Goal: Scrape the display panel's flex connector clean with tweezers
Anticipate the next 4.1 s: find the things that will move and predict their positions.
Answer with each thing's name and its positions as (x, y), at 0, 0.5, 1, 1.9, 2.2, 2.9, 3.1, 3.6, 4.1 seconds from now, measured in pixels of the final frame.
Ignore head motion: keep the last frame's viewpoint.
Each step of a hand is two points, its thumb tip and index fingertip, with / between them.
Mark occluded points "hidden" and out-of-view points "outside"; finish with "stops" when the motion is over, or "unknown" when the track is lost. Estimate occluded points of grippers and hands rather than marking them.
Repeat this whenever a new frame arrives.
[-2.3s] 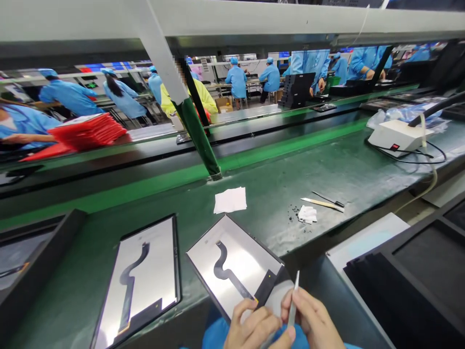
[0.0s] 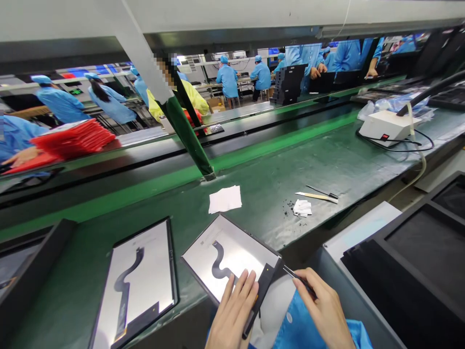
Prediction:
metal tweezers: (298, 279) (295, 282) (295, 281) (292, 278) (291, 278) (287, 283) (290, 279) (294, 281) (295, 279)
left hand: (244, 308)/(260, 283) (249, 303)/(263, 280) (252, 296)/(263, 275) (250, 296)/(263, 276) (252, 298)/(265, 278) (247, 301)/(264, 280) (247, 301)/(264, 279) (247, 300)/(269, 275) (242, 301)/(268, 275)
right hand: (295, 278)/(290, 281) (293, 283)/(287, 283) (294, 281)/(287, 277) (294, 276)/(287, 275) (295, 277)/(287, 280) (283, 274)/(281, 288) (285, 272)/(285, 285) (290, 278)/(285, 282) (294, 277)/(287, 278)

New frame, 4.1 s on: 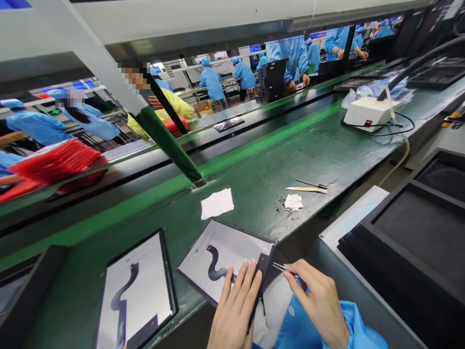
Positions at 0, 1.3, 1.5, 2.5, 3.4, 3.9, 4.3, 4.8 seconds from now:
metal tweezers: (289, 273) (285, 274) (286, 273) (285, 274) (284, 275) (297, 261) (280, 261) (279, 262)
right hand: (288, 271)/(283, 273) (284, 270)/(282, 283) (280, 267)/(283, 281) (285, 272)/(281, 276) (284, 271)/(280, 280) (283, 261)/(283, 266) (266, 262)/(266, 273) (267, 260)/(264, 271)

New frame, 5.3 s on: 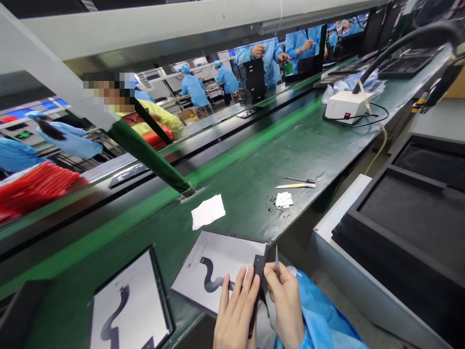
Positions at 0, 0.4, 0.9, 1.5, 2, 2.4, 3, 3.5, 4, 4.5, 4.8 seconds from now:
metal tweezers: (277, 263) (277, 261) (277, 261) (277, 262) (278, 262) (277, 262) (282, 261) (277, 269) (277, 271) (278, 273) (281, 275)
left hand: (244, 303)/(260, 277) (246, 301)/(260, 277) (244, 301)/(261, 277) (244, 303)/(260, 278) (245, 302)/(260, 278) (245, 301)/(260, 277) (242, 299)/(256, 277) (239, 301)/(255, 277) (239, 304)/(256, 278) (239, 308)/(257, 281) (238, 311)/(257, 282)
right hand: (265, 265)/(262, 274) (264, 262)/(261, 270) (263, 261)/(261, 269) (265, 262)/(262, 270) (265, 263)/(262, 273) (264, 262)/(261, 270) (274, 258)/(269, 265) (276, 271)/(266, 266) (278, 270)/(271, 269) (279, 272)/(274, 278) (275, 272)/(275, 283)

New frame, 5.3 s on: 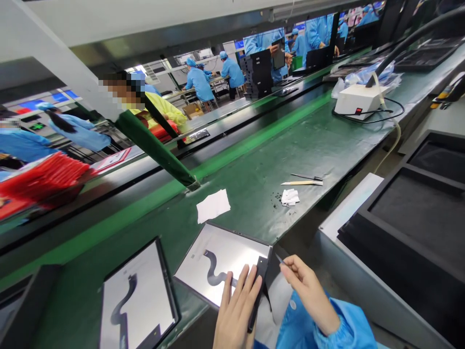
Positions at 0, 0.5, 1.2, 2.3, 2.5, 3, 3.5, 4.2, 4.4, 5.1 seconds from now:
metal tweezers: (286, 267) (281, 260) (278, 259) (278, 258) (278, 258) (278, 257) (283, 261) (282, 271) stops
left hand: (242, 304)/(262, 276) (241, 310)/(262, 276) (259, 300)/(265, 275) (240, 307)/(261, 275) (240, 310)/(261, 275) stops
right hand: (278, 266)/(279, 273) (269, 262)/(270, 271) (264, 262)/(272, 277) (265, 261)/(271, 273) (266, 262)/(270, 274) (266, 261)/(271, 273) (280, 262)/(277, 263) (283, 270)/(276, 272) (283, 270)/(275, 273) (275, 267)/(281, 277)

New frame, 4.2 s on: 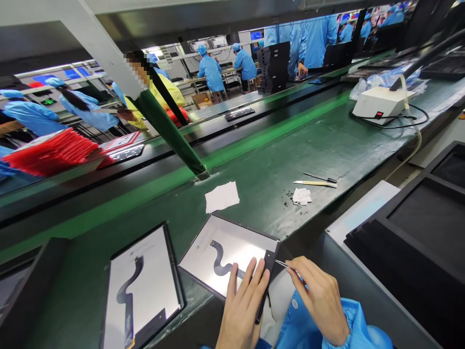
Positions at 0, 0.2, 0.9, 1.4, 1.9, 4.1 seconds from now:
metal tweezers: (291, 269) (291, 268) (289, 268) (290, 267) (292, 266) (281, 280)
right hand: (291, 268)/(283, 269) (291, 268)/(282, 270) (283, 264)/(288, 274) (285, 260)/(290, 272) (287, 260)/(293, 272) (281, 274)/(279, 283)

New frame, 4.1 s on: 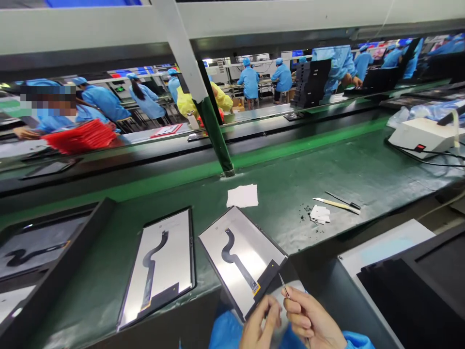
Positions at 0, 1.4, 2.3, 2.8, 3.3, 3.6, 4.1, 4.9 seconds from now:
metal tweezers: (286, 291) (294, 287) (293, 280) (291, 280) (293, 278) (295, 277) (298, 270) (305, 270)
right hand: (288, 285)/(283, 294) (289, 279)/(293, 295) (293, 279)/(292, 295) (291, 277)/(285, 288) (293, 275)/(287, 287) (295, 272)/(289, 284) (298, 266)/(293, 279) (306, 265)/(300, 277)

